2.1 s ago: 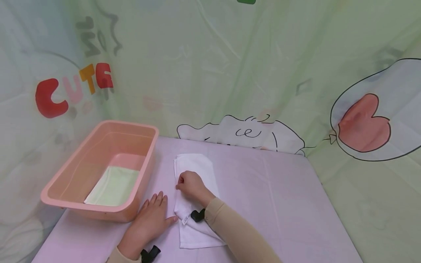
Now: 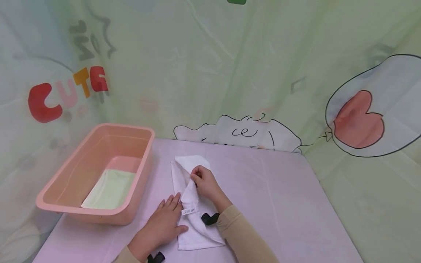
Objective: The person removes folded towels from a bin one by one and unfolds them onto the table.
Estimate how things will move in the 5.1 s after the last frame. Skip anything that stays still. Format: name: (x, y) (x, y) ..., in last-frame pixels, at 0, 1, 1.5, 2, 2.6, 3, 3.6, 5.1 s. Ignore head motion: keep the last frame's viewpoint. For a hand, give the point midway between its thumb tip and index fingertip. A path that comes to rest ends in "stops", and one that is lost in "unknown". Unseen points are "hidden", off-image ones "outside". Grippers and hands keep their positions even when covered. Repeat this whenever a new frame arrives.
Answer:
left hand: (195, 215) (196, 212) (193, 212) (186, 212) (182, 211) stops
right hand: (201, 175) (227, 175) (240, 175) (248, 179) (256, 187) (259, 192) (264, 196) (227, 186)

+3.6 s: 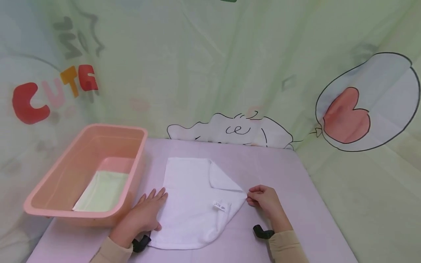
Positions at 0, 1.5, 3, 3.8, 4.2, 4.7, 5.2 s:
right hand: (258, 192) (221, 184) (247, 161) (236, 181) (234, 193) (233, 203) (238, 205)

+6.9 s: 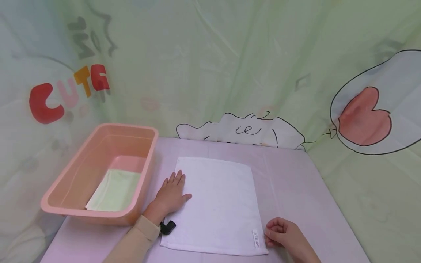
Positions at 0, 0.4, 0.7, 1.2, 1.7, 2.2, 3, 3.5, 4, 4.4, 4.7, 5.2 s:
right hand: (274, 230) (269, 207) (261, 187) (231, 177) (223, 181) (230, 177) (236, 172) (237, 172) (241, 170) (240, 172) (233, 186) (227, 210)

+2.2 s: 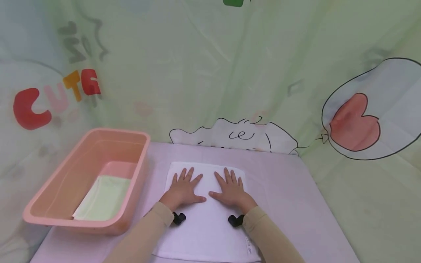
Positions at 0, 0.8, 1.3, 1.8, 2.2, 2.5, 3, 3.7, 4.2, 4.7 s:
left hand: (214, 186) (208, 177) (206, 174) (203, 172) (203, 176) (207, 187) (214, 216) (213, 223) unknown
right hand: (223, 182) (229, 177) (231, 177) (234, 174) (233, 177) (226, 191) (219, 216) (223, 224) unknown

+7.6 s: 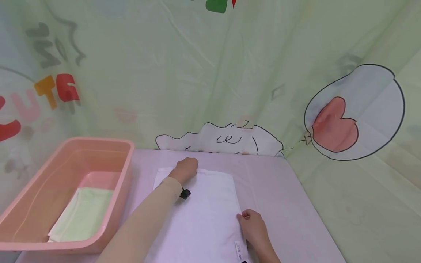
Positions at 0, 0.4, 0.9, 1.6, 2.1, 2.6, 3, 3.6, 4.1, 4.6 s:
white towel with label: (195, 218) (202, 218) (221, 218) (239, 218) (254, 218) (270, 219) (279, 220) stops
left hand: (204, 169) (210, 171) (209, 173) (213, 173) (225, 175) (234, 178) (242, 179) (251, 192) (262, 220) (264, 230)
right hand: (249, 216) (257, 217) (273, 219) (290, 219) (306, 218) (322, 220) (330, 221) (323, 218) (289, 188) (287, 186)

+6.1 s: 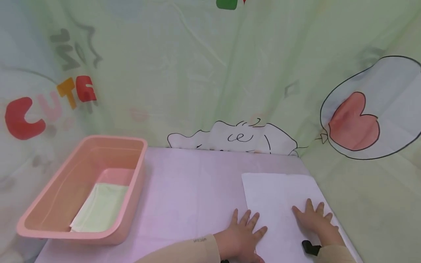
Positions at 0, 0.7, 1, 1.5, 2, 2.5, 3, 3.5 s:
left hand: (277, 245) outside (279, 261) (274, 234) (245, 189) (198, 165) (165, 173) (139, 188)
right hand: (310, 205) (321, 226) (321, 226) (321, 224) (310, 204) (281, 174) (252, 158) (227, 149)

